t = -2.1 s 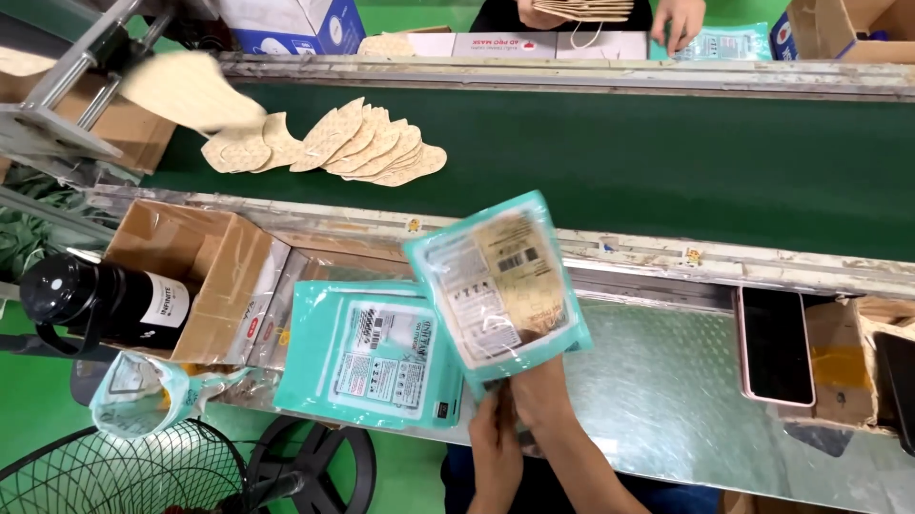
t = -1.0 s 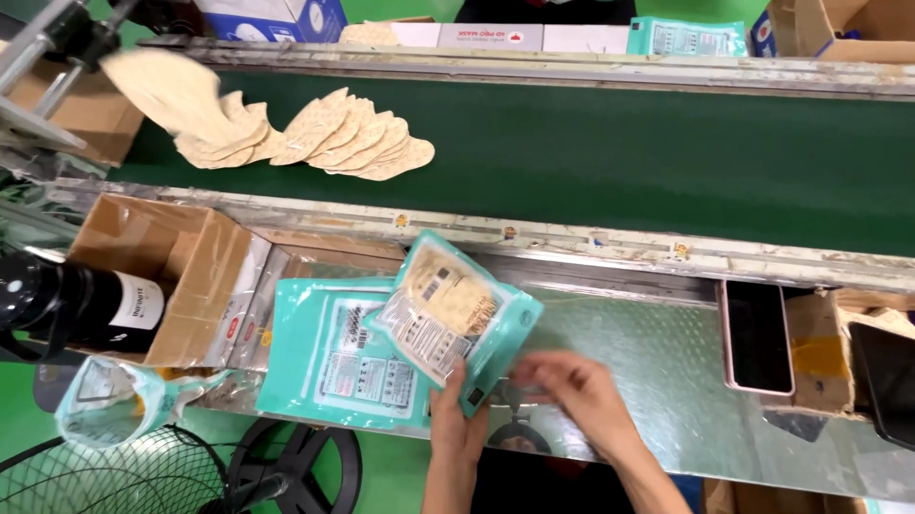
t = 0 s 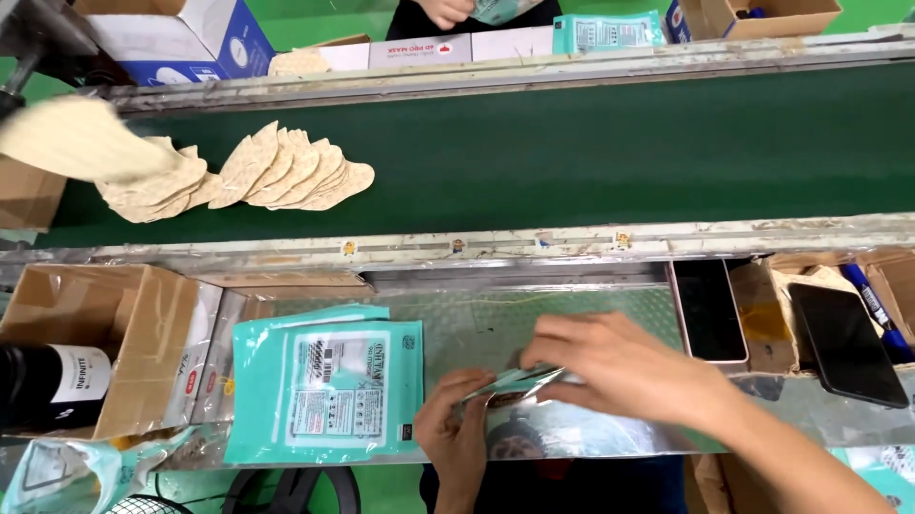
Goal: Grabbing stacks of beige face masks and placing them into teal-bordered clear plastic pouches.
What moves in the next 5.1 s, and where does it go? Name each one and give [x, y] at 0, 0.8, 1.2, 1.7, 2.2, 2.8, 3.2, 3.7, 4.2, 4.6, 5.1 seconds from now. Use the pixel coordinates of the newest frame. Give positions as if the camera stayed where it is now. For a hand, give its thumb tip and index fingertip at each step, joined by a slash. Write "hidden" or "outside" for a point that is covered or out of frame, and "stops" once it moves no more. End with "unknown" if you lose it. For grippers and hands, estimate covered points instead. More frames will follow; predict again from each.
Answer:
teal-bordered pouch filled with beige masks: [515, 388] [505, 395] [497, 398] [501, 404] [521, 410] [526, 406] [535, 395] [532, 385] [568, 403] outside hidden
left hand: [485, 391]/[486, 383] [499, 403]/[494, 390] [487, 396]/[482, 392] [490, 399]/[485, 392] [500, 405]/[497, 396] [488, 402]/[485, 394] [465, 388]/[468, 388] [474, 373]/[473, 366] [491, 356]/[491, 348] [418, 354]/[411, 327] [314, 430]/[296, 409]
right hand: [551, 400]/[531, 366] [519, 401]/[515, 378] [517, 403]/[510, 383] [528, 398]/[520, 376] [545, 395]/[539, 370] [577, 375]/[579, 354] [588, 364]/[588, 348] [616, 366]/[620, 345] [667, 418]/[647, 356] outside [581, 330]/[576, 326]

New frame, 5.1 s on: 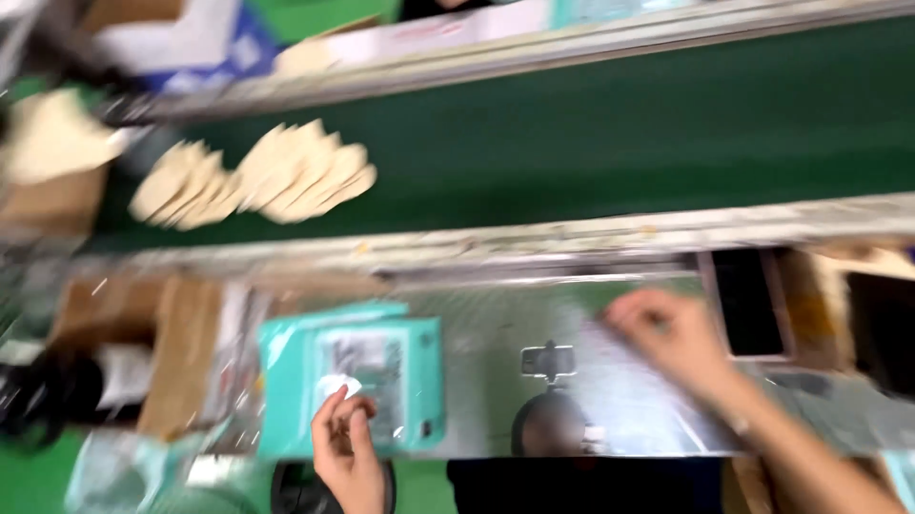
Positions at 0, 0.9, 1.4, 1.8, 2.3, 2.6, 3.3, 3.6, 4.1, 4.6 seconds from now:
stack of beige face masks: [303, 174] [338, 158] [539, 334] [574, 376] [592, 365] [591, 366] [594, 367] [582, 379] [567, 391] [542, 430]
left hand: [357, 412]/[340, 392] [346, 194]/[341, 176] [550, 380]/[556, 354] [569, 418]/[528, 333] [567, 400]/[542, 359] [597, 410]/[563, 351] [582, 405]/[553, 357] [590, 412]/[552, 354] [582, 405]/[555, 357] [547, 446]/[537, 403]
right hand: [623, 318]/[617, 314] [530, 360]/[529, 355] [567, 354]/[555, 311] [617, 396]/[588, 328] [607, 403]/[608, 304] [603, 419]/[598, 307] [620, 432]/[617, 301] [596, 446]/[589, 314] [568, 450]/[561, 326] [563, 454]/[536, 406]

